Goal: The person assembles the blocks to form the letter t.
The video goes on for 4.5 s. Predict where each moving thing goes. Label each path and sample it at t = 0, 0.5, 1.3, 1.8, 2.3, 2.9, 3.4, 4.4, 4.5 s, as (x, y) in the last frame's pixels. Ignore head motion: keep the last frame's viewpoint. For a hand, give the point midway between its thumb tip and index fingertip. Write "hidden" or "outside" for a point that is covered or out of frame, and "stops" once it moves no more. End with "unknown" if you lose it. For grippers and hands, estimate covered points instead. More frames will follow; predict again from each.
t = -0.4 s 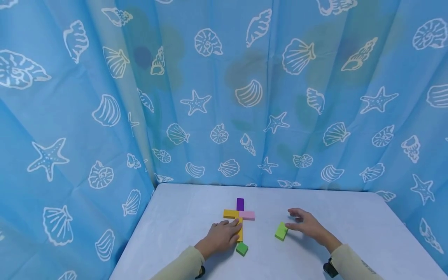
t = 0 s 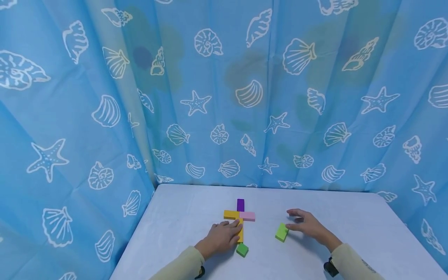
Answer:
light green rectangular block: (282, 233) (281, 232) (282, 235) (279, 240) (275, 243) (267, 246) (262, 248) stops
right hand: (286, 215) (281, 218) (281, 229) (280, 234) (279, 236) (270, 240) (266, 242) stops

